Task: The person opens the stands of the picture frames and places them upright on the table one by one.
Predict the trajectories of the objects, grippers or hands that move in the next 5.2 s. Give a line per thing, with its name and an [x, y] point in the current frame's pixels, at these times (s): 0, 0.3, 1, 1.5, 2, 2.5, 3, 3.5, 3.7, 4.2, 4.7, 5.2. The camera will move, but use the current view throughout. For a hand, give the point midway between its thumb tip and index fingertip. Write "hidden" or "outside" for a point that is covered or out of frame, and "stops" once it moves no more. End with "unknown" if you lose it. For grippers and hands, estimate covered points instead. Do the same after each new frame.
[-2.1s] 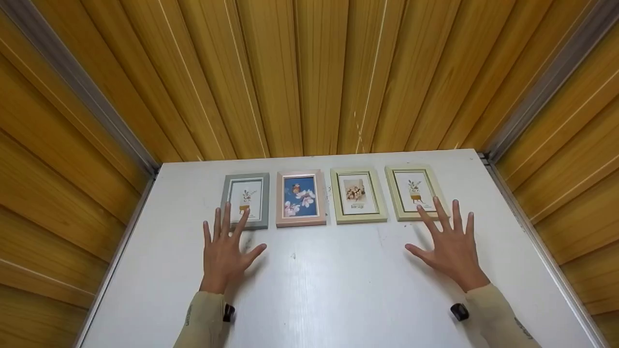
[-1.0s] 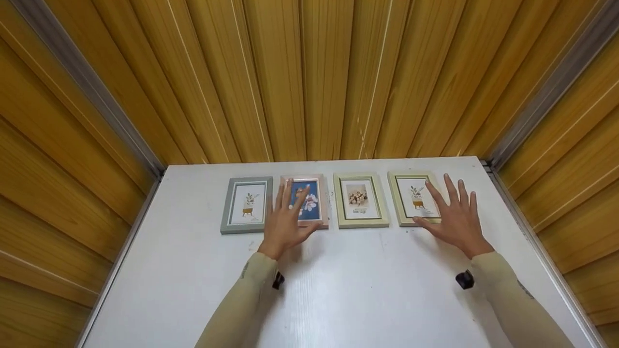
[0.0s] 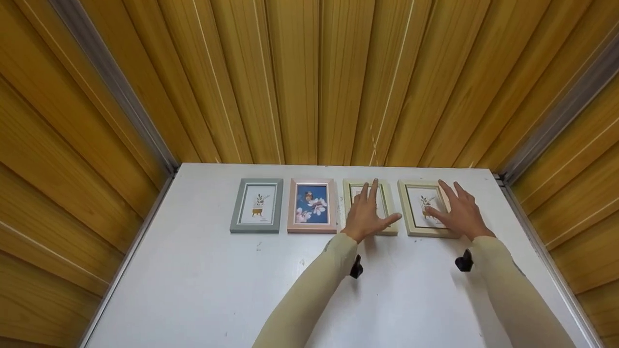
cream picture frame with potted plant drawing: [426, 207] [426, 207] [425, 208] [426, 208] [428, 216] [429, 226] [430, 226] [433, 216] [435, 206] [441, 189] stops
left hand: [394, 200] [406, 206] [421, 219] [425, 222] [422, 228] [421, 244] [420, 245] [422, 238] [423, 228] [422, 209] stops
right hand: [438, 198] [441, 199] [448, 207] [449, 209] [456, 212] [455, 222] [455, 224] [460, 213] [465, 201] [473, 184] stops

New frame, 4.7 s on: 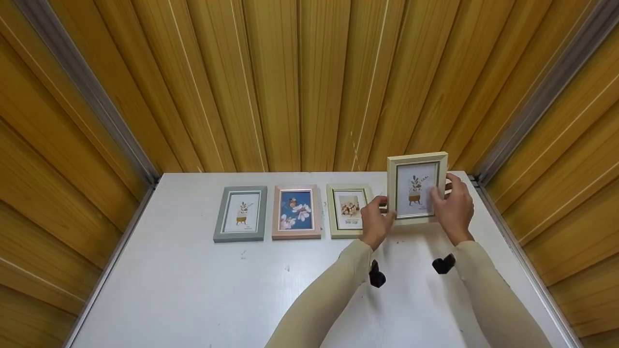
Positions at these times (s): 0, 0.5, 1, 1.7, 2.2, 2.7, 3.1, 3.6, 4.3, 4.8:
cream picture frame with potted plant drawing: [416, 189] [416, 190] [418, 189] [417, 188] [415, 191] [405, 188] [399, 190] [394, 189] [397, 189] [403, 189]
right hand: [445, 184] [444, 185] [444, 184] [436, 183] [431, 185] [428, 165] [406, 156] [391, 164] [395, 165] [402, 161]

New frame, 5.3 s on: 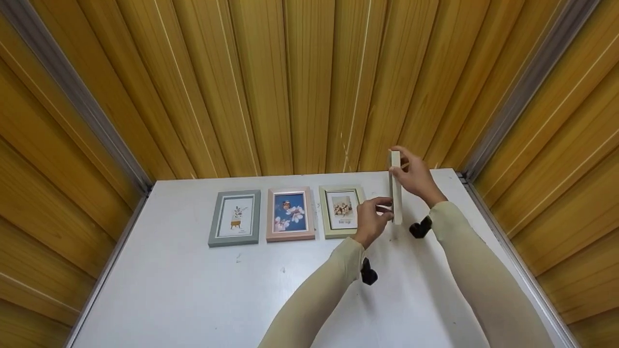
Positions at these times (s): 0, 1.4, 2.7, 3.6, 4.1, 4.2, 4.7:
left hand: [398, 210] [384, 204] [411, 202] [407, 210] [406, 210] [406, 210] [397, 206]
right hand: [396, 161] [411, 161] [409, 159] [400, 163] [401, 162] [404, 159] [432, 167]

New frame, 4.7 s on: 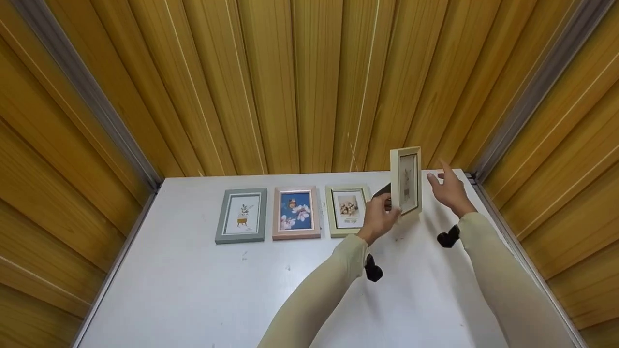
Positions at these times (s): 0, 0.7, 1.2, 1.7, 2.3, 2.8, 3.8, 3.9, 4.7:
right hand: [440, 167] [432, 178] [435, 179] [439, 175] [438, 178] [437, 183] [434, 184] [434, 184] [439, 179]

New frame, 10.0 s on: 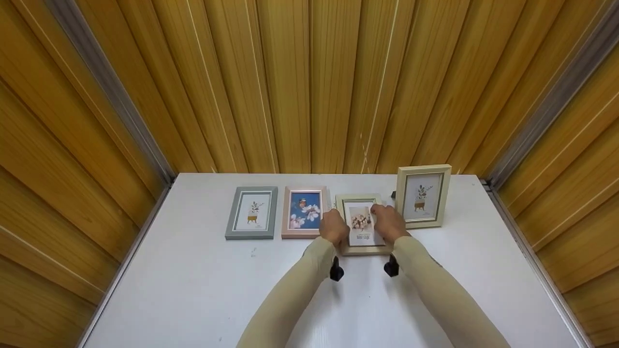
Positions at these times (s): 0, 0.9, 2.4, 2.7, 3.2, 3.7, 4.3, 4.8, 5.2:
pale green picture frame with bouquet photo: [362, 223] [358, 189] stops
left hand: [347, 228] [338, 197] [342, 202] [348, 206] [350, 207] [352, 208] [354, 202] [355, 196] [361, 195]
right hand: [381, 219] [385, 182] [380, 177] [376, 180] [376, 181] [376, 182] [378, 169] [361, 161] [354, 163]

